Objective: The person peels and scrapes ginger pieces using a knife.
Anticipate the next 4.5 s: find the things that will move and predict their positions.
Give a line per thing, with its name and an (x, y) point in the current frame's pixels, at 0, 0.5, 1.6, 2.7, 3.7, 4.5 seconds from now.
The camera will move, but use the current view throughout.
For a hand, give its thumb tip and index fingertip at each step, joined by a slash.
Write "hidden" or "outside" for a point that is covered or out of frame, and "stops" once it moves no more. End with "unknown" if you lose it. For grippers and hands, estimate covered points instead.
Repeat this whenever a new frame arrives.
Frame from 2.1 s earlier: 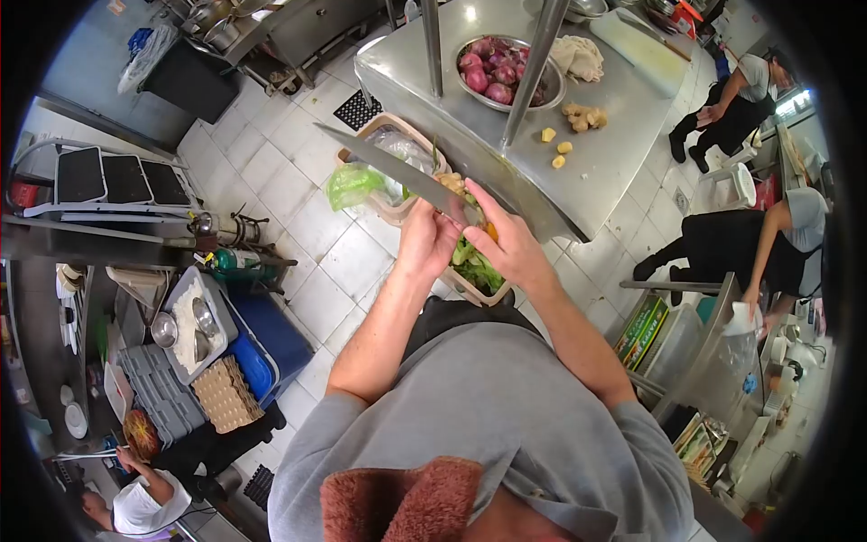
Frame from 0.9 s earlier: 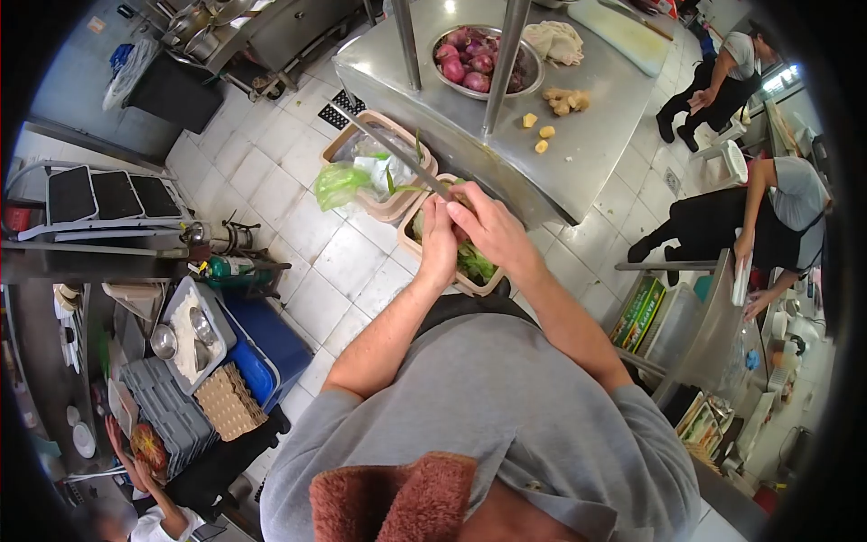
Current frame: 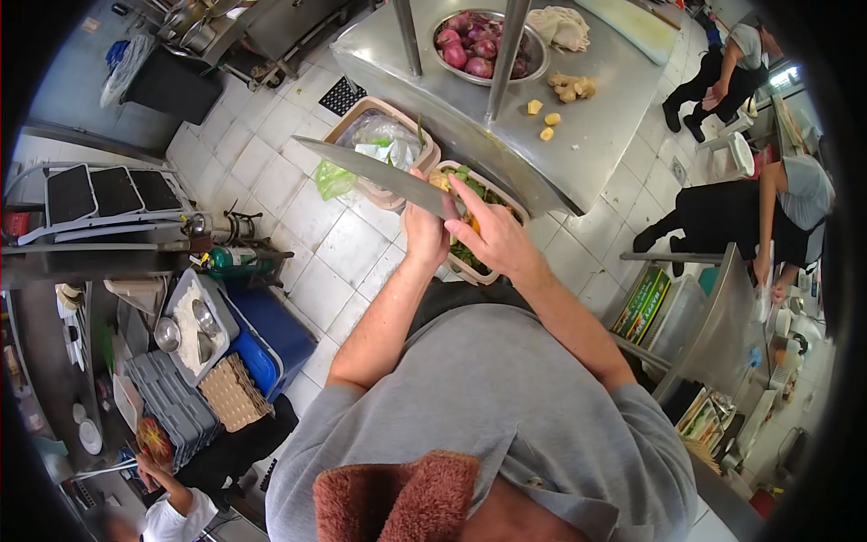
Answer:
large knife with orange handle: (396, 182) (482, 179) (405, 171) (403, 164) (387, 199) (389, 164)
small ginger piece: (439, 182) (454, 210) (433, 205) (438, 199) (428, 187) hidden
left hand: (416, 174)/(439, 187) (435, 191)/(452, 196) (413, 181)/(435, 184) (423, 179)/(441, 194) (404, 171)/(425, 188) (430, 188)/(455, 193)
right hand: (451, 225)/(457, 176) (472, 179)/(472, 164) (467, 227)/(463, 178) (461, 217)/(455, 177) (448, 234)/(446, 184) (447, 208)/(450, 181)

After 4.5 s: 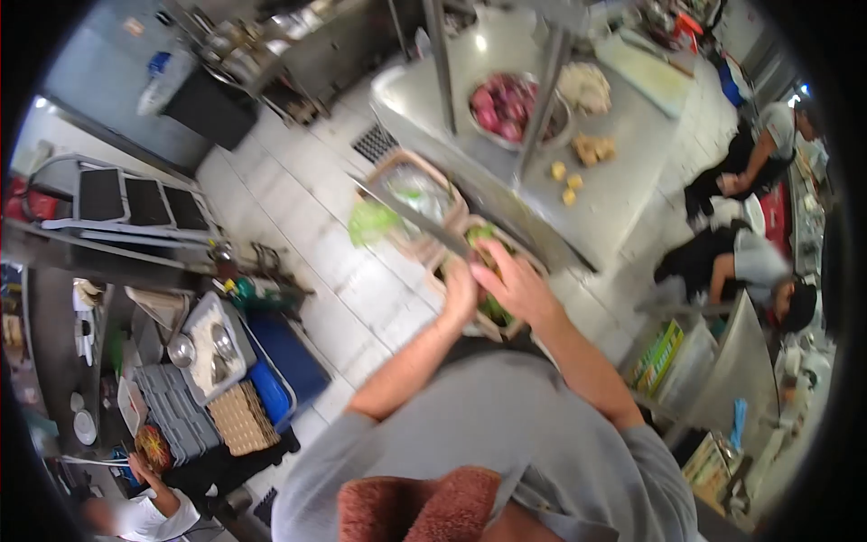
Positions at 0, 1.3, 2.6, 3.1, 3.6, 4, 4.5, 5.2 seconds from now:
large knife with orange handle: (427, 225) (478, 228) (450, 220) (444, 245) (473, 216) (446, 224) (435, 223) (437, 237)
small ginger piece: hidden (467, 251) (489, 280) (487, 251) (506, 281) (496, 266) (483, 248) (475, 234)
left hand: (461, 248)/(483, 253) (452, 238)/(473, 236) (490, 293)/(490, 268) (478, 273)/(482, 243) (504, 294)/(502, 270) (467, 250)/(471, 226) (479, 262)/(472, 244) (471, 253)/(470, 225)
right hand: (478, 269)/(481, 244) (497, 257)/(492, 245) (502, 280)/(499, 244) (514, 293)/(507, 245) (513, 265)/(506, 236) (504, 279)/(507, 234) (492, 279)/(493, 237) (500, 280)/(500, 229)

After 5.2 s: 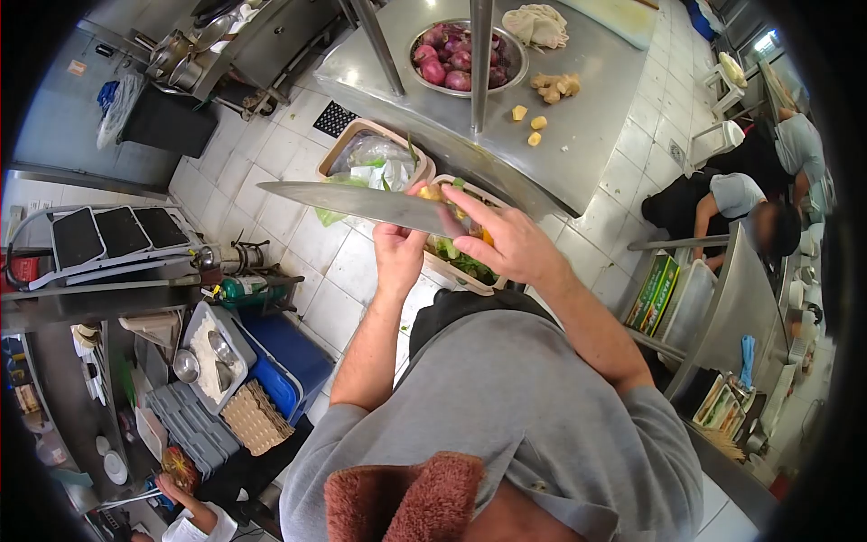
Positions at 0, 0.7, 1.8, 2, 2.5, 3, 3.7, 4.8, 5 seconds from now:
large knife with orange handle: (382, 206) (425, 159) (380, 202) (377, 204) (393, 185) (425, 145) (391, 204) (397, 185) (388, 200)
small ginger piece: (429, 194) (442, 207) (431, 199) (427, 198) (435, 187) (451, 205) (436, 196) (428, 194) (426, 193)
left hand: (428, 216)/(422, 186) (445, 222)/(441, 194) (434, 223)/(426, 187) (439, 225)/(422, 186) (443, 216)/(428, 181) (458, 224)/(443, 191) (436, 217)/(426, 184) (423, 216)/(416, 191) (420, 214)/(413, 188)
right hand: (459, 241)/(450, 185) (477, 221)/(469, 176) (458, 247)/(450, 199) (455, 248)/(447, 196) (465, 234)/(459, 193) (471, 194)/(469, 170) (467, 242)/(455, 194) (469, 225)/(462, 188) (457, 241)/(451, 194)

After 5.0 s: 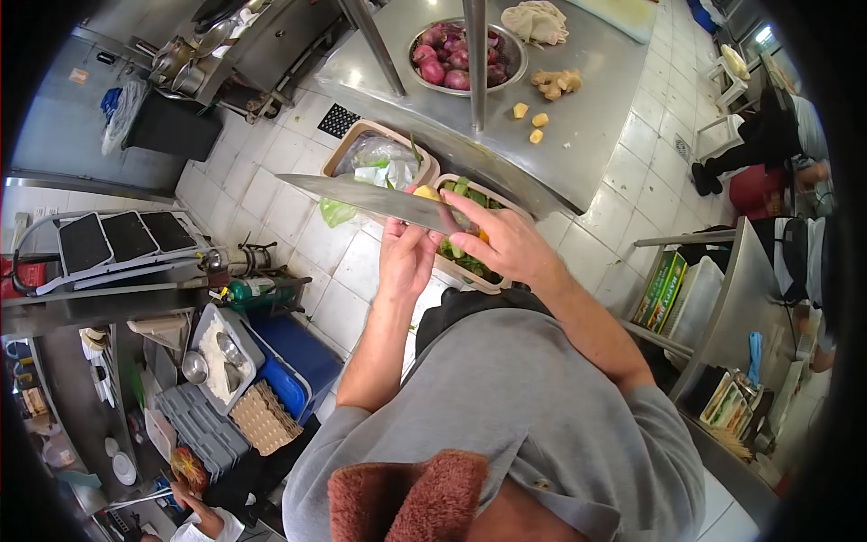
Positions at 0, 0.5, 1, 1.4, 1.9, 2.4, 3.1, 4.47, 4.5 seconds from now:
large knife with orange handle: (387, 202) (410, 162) (386, 199) (395, 185) (401, 196) (405, 182) (389, 207) (407, 185) (398, 192)
small ginger piece: (427, 194) (462, 225) (427, 189) (449, 227) (454, 235) (427, 212) stops
left hand: (421, 214)/(414, 188) (456, 233)/(451, 204) (416, 207)/(414, 183) (442, 227)/(440, 201) (437, 231)/(440, 201) (415, 208)/(425, 187) (420, 219)/(413, 187) (430, 215)/(429, 190) (429, 216)/(428, 190)
right hand: (457, 241)/(450, 194) (465, 206)/(456, 174) (462, 237)/(451, 188) (469, 230)/(458, 187) (476, 238)/(465, 196) (480, 232)/(473, 194) (462, 247)/(450, 201) (476, 233)/(467, 192) (475, 240)/(464, 197)

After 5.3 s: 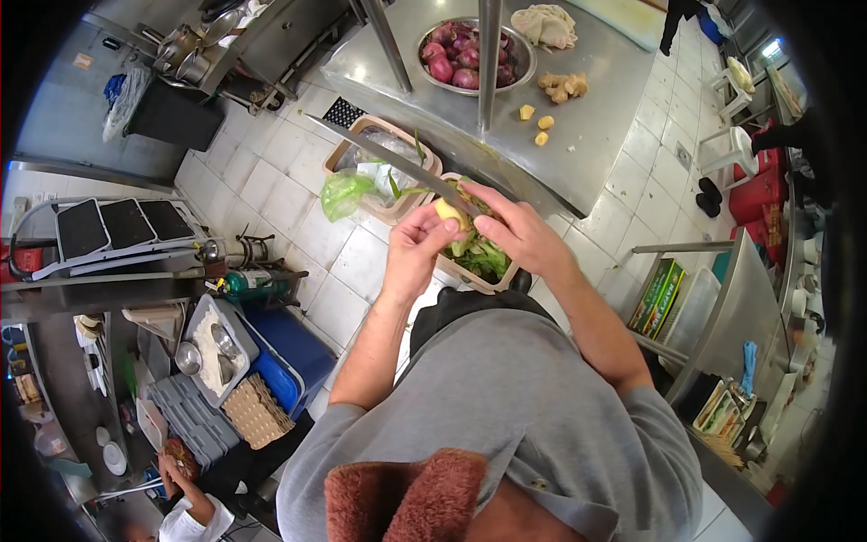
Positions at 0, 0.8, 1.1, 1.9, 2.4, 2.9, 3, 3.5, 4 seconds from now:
large knife with orange handle: (406, 167) (402, 172) (425, 164) (385, 197) (385, 169) (392, 196) (391, 191) (418, 146) (389, 195)
small ginger piece: (450, 213) (466, 233) (422, 204) (421, 182) (425, 183) (429, 185) (435, 188) (453, 203) (421, 186)
left hand: (454, 226)/(457, 206) (459, 248)/(460, 231) (420, 210)/(424, 192) (422, 199)/(417, 173) (438, 207)/(433, 190) (428, 205)/(418, 181) (431, 208)/(421, 186) (454, 218)/(451, 196) (417, 200)/(420, 180)
right hand: (477, 222)/(467, 183) (463, 216)/(458, 188) (474, 206)/(464, 179) (460, 238)/(450, 184) (456, 220)/(457, 181) (468, 234)/(459, 186) (466, 233)/(457, 186) (476, 201)/(468, 170) (463, 236)/(452, 189)

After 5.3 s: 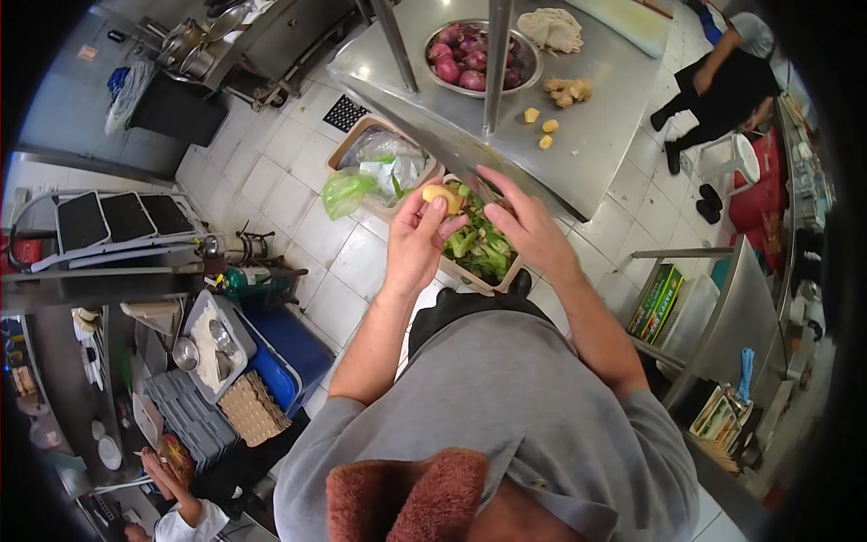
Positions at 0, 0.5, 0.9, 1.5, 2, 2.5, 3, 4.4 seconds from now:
large knife with orange handle: (440, 153) (393, 192) (396, 176) (395, 204) (443, 140) (429, 186) (496, 223) (479, 182)
small ginger piece: (442, 198) (433, 188) (437, 192) (441, 196) (475, 237) (535, 131) stops
knobby unpeeled ginger root: (561, 91) (561, 91) (561, 91) (561, 91) (561, 91) (561, 91) (574, 89) (470, 186)
left hand: (438, 201)/(443, 181) (432, 202)/(429, 178) (448, 215)/(444, 187) (436, 209)/(440, 194) (472, 236)/(479, 220) (545, 132)/(540, 119) (570, 88)/(570, 76) (461, 196)/(444, 184)
right hand: (487, 209)/(486, 174) (467, 234)/(457, 188) (462, 217)/(456, 186) (467, 240)/(459, 193) (484, 191)/(480, 162) (483, 224)/(487, 215) (506, 239)/(507, 219) (500, 214)/(494, 183)

